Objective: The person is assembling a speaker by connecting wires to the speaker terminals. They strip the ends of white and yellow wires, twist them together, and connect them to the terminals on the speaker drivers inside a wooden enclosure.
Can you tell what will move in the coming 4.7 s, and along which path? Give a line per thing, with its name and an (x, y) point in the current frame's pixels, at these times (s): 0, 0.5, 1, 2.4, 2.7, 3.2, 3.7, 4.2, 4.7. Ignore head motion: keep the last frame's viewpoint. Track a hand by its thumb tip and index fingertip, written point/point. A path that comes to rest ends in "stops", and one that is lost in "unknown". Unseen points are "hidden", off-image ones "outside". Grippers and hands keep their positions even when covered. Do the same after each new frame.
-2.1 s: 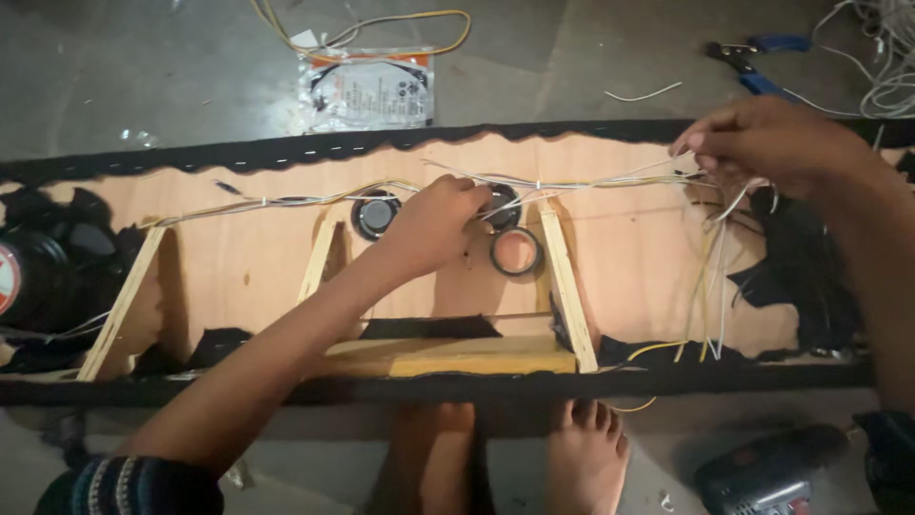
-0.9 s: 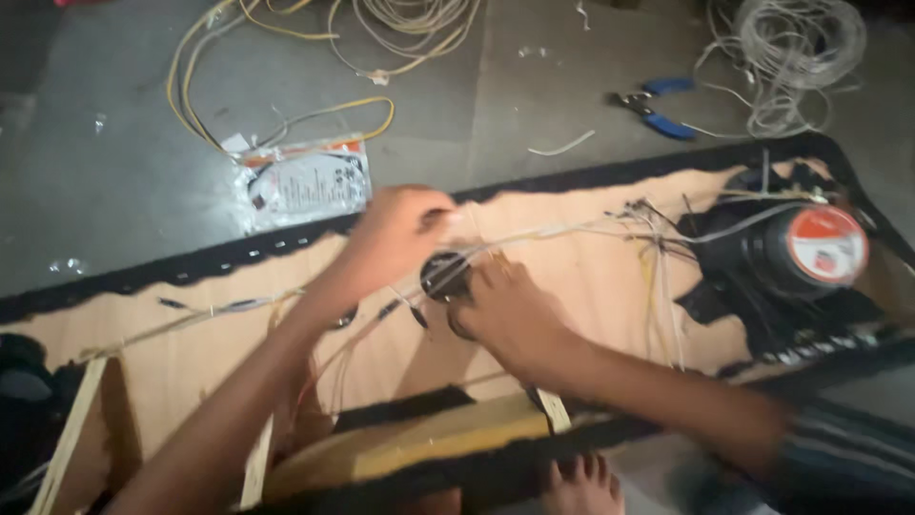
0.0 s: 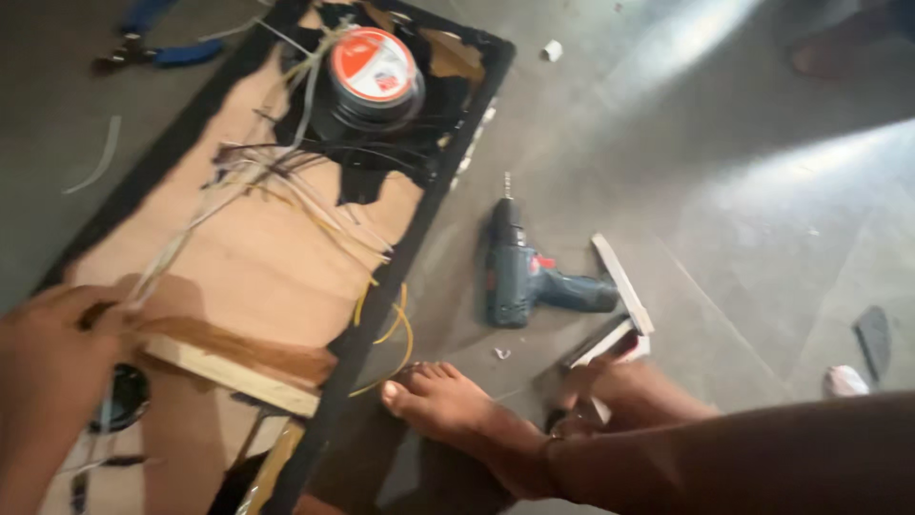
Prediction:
metal staple gun: (609, 351) hidden hidden (100, 277) (103, 280) (210, 109) (235, 125) (198, 139) (196, 141)
bunch of white and yellow wires: (193, 229) (150, 255) (143, 262) (103, 310) (103, 318) (175, 218) (196, 187) (185, 197) (189, 194)
left hand: (120, 311)/(112, 307) (75, 330)/(65, 326) (85, 338)/(80, 336) (66, 345)/(62, 332) (63, 342)/(47, 325) (143, 246)/(130, 244) (165, 198)/(161, 198) (154, 203)/(153, 199) (163, 204)/(164, 197)
right hand: (406, 406)/(406, 395) (411, 392)/(403, 373) (446, 382)/(432, 356) (104, 270)/(100, 256) (119, 258)/(121, 253) (255, 142)/(215, 110) (267, 136)/(255, 113) (237, 119)/(226, 97) (233, 124)/(228, 104)

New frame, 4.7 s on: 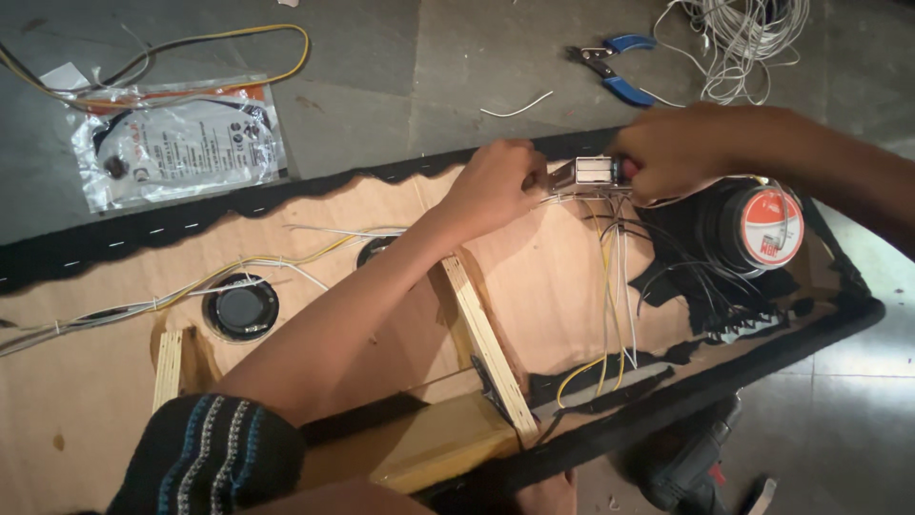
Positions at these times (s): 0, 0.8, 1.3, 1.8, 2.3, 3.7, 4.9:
metal staple gun: (593, 173) (587, 180) (822, 285) outside outside outside outside
bunch of white and yellow wires: (558, 199) (550, 204) (626, 252) (600, 196) (579, 199) (596, 176) (625, 208)
left hand: (537, 190)/(539, 184) (545, 196)/(541, 185) (590, 255)/(663, 196) (638, 298)/(672, 293) (638, 369)/(682, 358) (643, 285)/(711, 223) (608, 256)/(631, 245)
right hand: (645, 194)/(648, 177) (638, 199)/(615, 185) (498, 469)/(499, 459) (507, 452)/(513, 440) (502, 442)/(509, 432) (810, 234)/(810, 194) (674, 225)/(667, 219)

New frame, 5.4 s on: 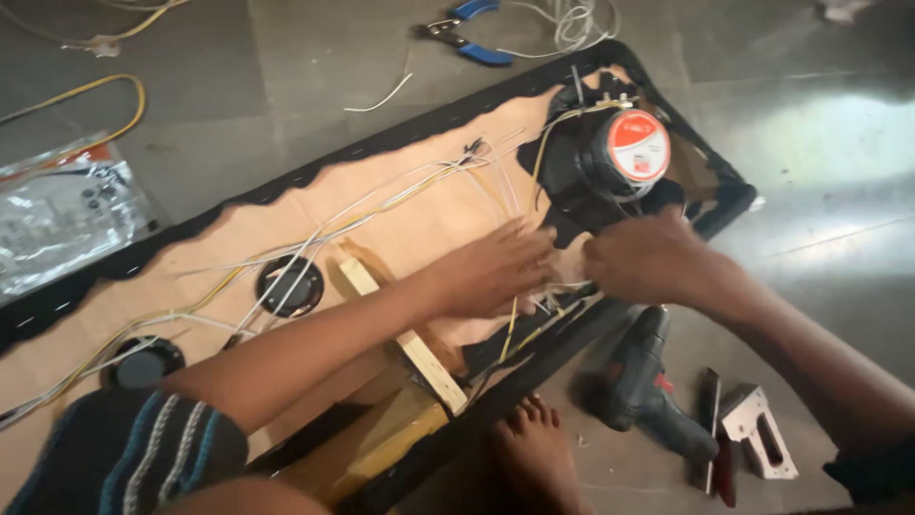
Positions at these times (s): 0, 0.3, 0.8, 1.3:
bunch of white and yellow wires: (479, 172) (473, 172) (468, 158) (399, 184)
left hand: (525, 303)/(546, 273) (514, 321)/(559, 292) (502, 321)/(556, 296) (410, 360)/(454, 299)
right hand: (607, 280)/(609, 277) (621, 233)/(611, 139) (591, 205)/(553, 180) (637, 90)/(700, 28)

